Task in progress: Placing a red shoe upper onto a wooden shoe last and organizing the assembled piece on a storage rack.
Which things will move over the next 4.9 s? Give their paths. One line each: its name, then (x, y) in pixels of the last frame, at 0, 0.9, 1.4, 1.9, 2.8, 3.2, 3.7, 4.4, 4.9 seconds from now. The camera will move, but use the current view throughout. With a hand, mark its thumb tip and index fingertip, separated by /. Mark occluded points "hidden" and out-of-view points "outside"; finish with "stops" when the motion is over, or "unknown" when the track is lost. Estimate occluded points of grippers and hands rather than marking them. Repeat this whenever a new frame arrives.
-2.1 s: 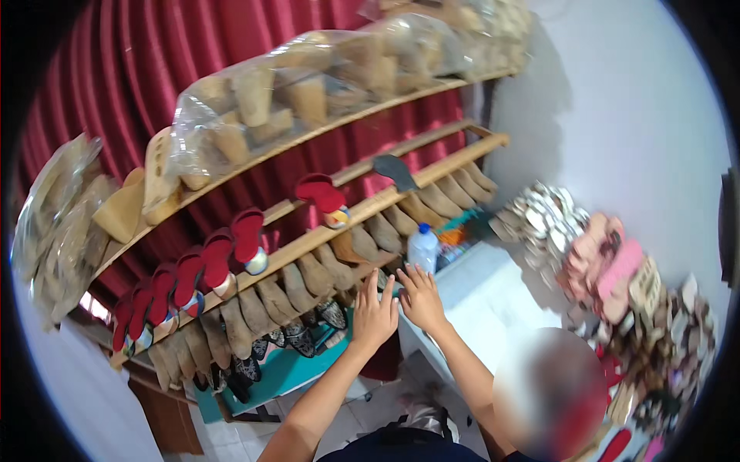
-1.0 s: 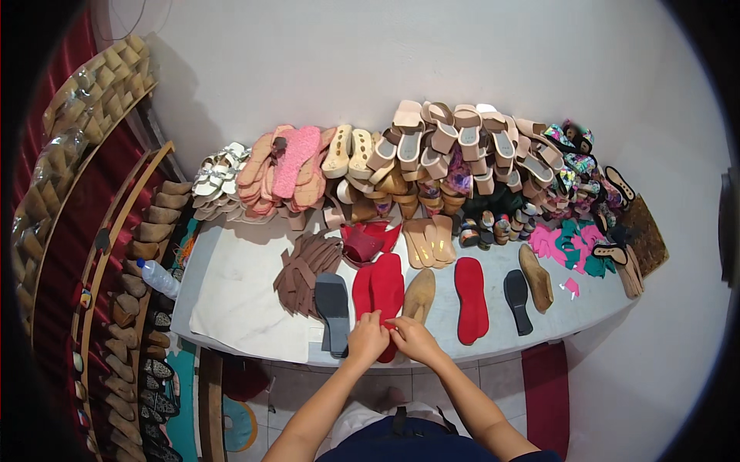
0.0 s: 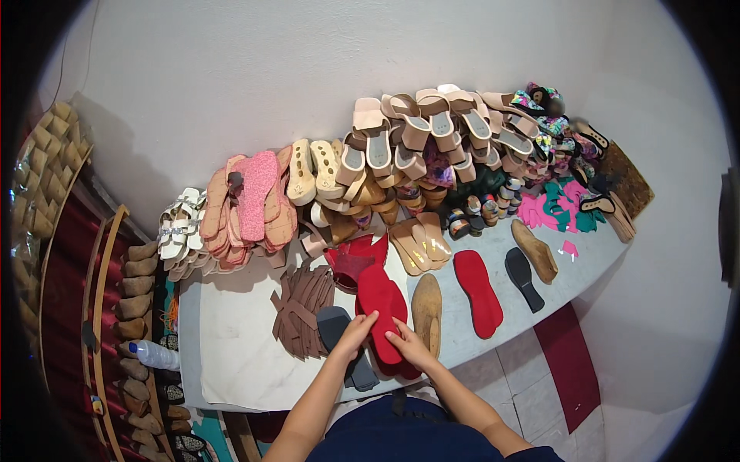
red insole: (379, 314) (359, 322) (362, 333) (366, 318) (405, 312) (409, 301) (405, 305) hidden hidden
red insole: (394, 314) (386, 341) (388, 355) (389, 345) stops
wooden shoe last: (427, 314) (427, 314) (427, 314) (426, 309) (444, 303) (437, 302) (439, 311) (415, 316) (352, 330)
left hand: (377, 314)/(378, 318) (356, 318)/(364, 322) (356, 327)/(363, 324) (357, 322)/(360, 312) (399, 310)/(392, 301) (415, 308)/(408, 297) (415, 318)/(422, 308) (394, 317)/(404, 312) (342, 333)/(343, 327)
right hand: (388, 332)/(388, 318) (388, 301)/(380, 300) (373, 331)/(386, 310) (411, 319)/(417, 302) (446, 314)/(448, 289) (442, 316)/(437, 287) (447, 324)/(437, 296) (417, 287)/(412, 279) (350, 264)/(355, 248)

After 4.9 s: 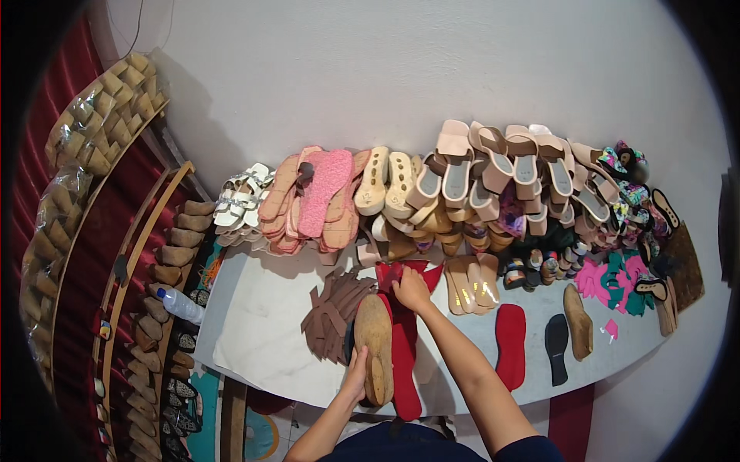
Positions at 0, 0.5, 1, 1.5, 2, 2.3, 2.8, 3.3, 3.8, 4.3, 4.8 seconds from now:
wooden shoe last: (375, 349) (368, 345) (389, 352) (390, 358) (396, 364) (390, 363) (387, 361) (385, 359) (388, 362) (390, 370) (387, 379)
dark red shoe upper: (399, 284) (405, 275) (444, 290) (448, 304) (374, 297) (385, 316) (399, 322) (397, 327) (394, 330) (394, 344) (389, 329)
left hand: (364, 347)/(368, 340) (356, 344)/(360, 336) (379, 350)/(384, 341) (377, 355)/(381, 346) (389, 363)/(392, 353) (381, 360)/(385, 349) unknown
right hand: (395, 282)/(405, 268) (404, 279)/(411, 259) (441, 296)/(446, 276) (469, 300)/(471, 290) (397, 304)/(391, 287) (414, 337)/(417, 322) (423, 346)/(428, 333) (418, 356)/(423, 342) (426, 359)/(430, 347) (396, 332)/(400, 314) (383, 368)/(388, 326)

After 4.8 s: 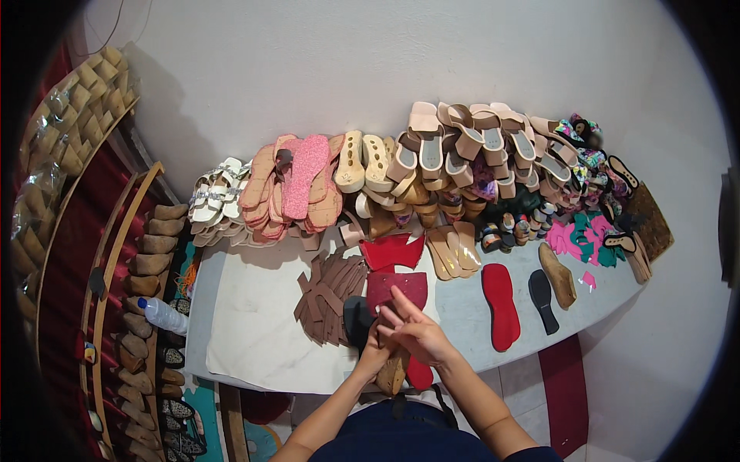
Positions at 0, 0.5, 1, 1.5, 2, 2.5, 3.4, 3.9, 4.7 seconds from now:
wooden shoe last: (392, 352) (397, 339) (398, 341) (405, 342) (401, 345) (398, 337) (407, 345) (405, 346) (442, 328)
dark red shoe upper: (397, 291) (398, 308) (409, 309) (410, 312) (403, 315) (438, 276) (414, 306) (413, 308) (444, 292)
left hand: (395, 338)/(383, 321) (398, 340)/(387, 326) (399, 341)/(373, 312) (409, 345)/(383, 310) (406, 346)/(377, 313) (400, 340)/(371, 313) (408, 347)/(387, 318) (388, 343)/(385, 328) (446, 338)/(413, 303)
right hand: (398, 331)/(393, 290) (439, 302)/(441, 288) (440, 305)/(447, 290) (437, 305)/(446, 284) (421, 315)/(416, 306) (455, 279)/(452, 271) (454, 305)/(457, 290) (430, 314)/(438, 300) (486, 309)/(489, 296)

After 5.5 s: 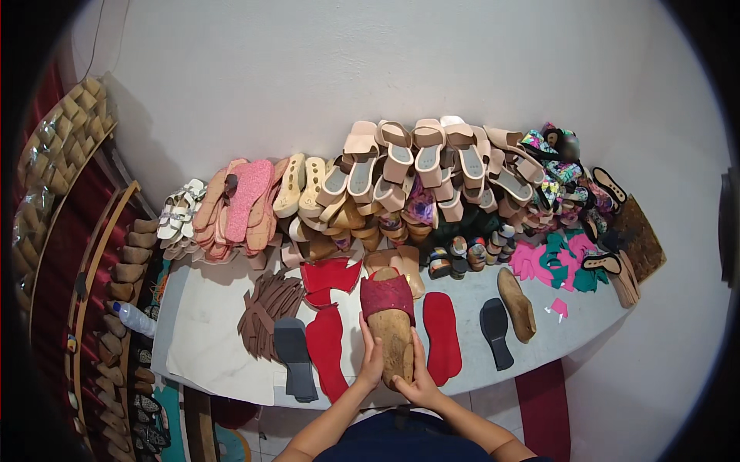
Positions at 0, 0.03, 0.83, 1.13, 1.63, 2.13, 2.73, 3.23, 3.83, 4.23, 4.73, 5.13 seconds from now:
wooden shoe last: (391, 330) (392, 330) (400, 343) (395, 344) (395, 332) (395, 331) (394, 327) (398, 330) (402, 335) (402, 332) (400, 331) (399, 321)
dark red shoe upper: (386, 296) (388, 295) (397, 309) (392, 312) (399, 302) (399, 297) (398, 293) (401, 298) (412, 303) (412, 298) (406, 297) (397, 289)
left hand: (376, 334)/(360, 313) (381, 335)/(361, 313) (396, 338)/(371, 317) (391, 336)/(378, 321) (383, 335)/(377, 315) (371, 328)/(394, 324) (373, 324)/(392, 316) unknown
right hand: (395, 378)/(414, 334) (396, 378)/(415, 334) (394, 296)/(390, 292) (389, 302)/(386, 300) (426, 296)/(420, 297) (427, 295)/(415, 295) (426, 292)/(417, 304) (426, 289)/(407, 303) (443, 286)/(419, 286) (454, 283)/(435, 281) (444, 285)/(427, 282) (408, 310)/(406, 301)

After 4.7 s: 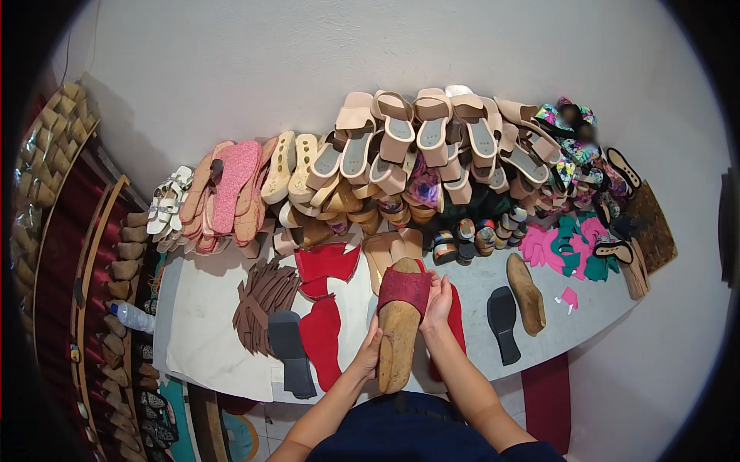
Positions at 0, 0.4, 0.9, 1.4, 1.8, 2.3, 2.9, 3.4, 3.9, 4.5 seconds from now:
red insole: hidden hidden (383, 343) (379, 354) (376, 358) hidden hidden (376, 351) (374, 352) hidden
wooden shoe last: (399, 326) (396, 318) (404, 327) (399, 343) (394, 347) (394, 349) (389, 350) stops
dark red shoe upper: (405, 289) (394, 282) (400, 290) (391, 312) (385, 317) (391, 319) (386, 319) (389, 320) (385, 320) (382, 322)
left hand: (377, 326)/(393, 316) (398, 330)/(370, 295) (368, 314)/(371, 317) (363, 316)/(371, 317) (359, 323)/(360, 324) (370, 325)/(379, 321) (360, 320)/(371, 326) (369, 312)/(383, 314) (370, 311)/(372, 305) (358, 312)/(379, 313)
right hand: (447, 275)/(429, 271) (407, 308)/(405, 294) (419, 312)/(397, 316) (406, 333)/(397, 325) (399, 341)/(397, 325) (397, 343)/(400, 328) (388, 346)/(396, 328) (391, 346)/(399, 327) (388, 347)/(395, 330) (391, 336)/(390, 328)

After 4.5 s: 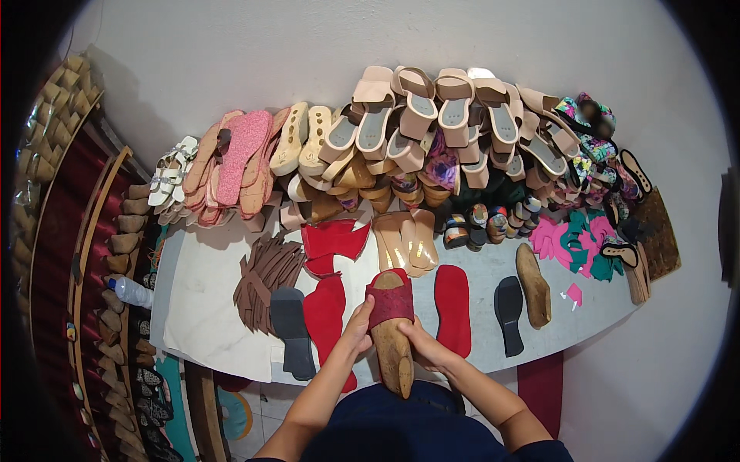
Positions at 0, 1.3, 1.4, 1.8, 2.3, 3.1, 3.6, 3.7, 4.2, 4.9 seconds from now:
left hand: (366, 293)/(387, 294) (371, 293)/(389, 296) (372, 293)/(388, 296) (373, 293)/(389, 297) (372, 294)/(362, 285) (368, 297)/(392, 296) (376, 313)/(376, 309) (378, 313)/(378, 308) (386, 311)/(383, 293) (389, 311)/(385, 291)
right hand: (400, 320)/(398, 310) (416, 285)/(405, 292) (414, 287)/(404, 294) (413, 288)/(403, 289) (416, 289)/(406, 291) (418, 306)/(399, 301) (415, 308)/(402, 298) (415, 309)/(405, 299) (417, 310)/(409, 294) (419, 309)/(416, 282)

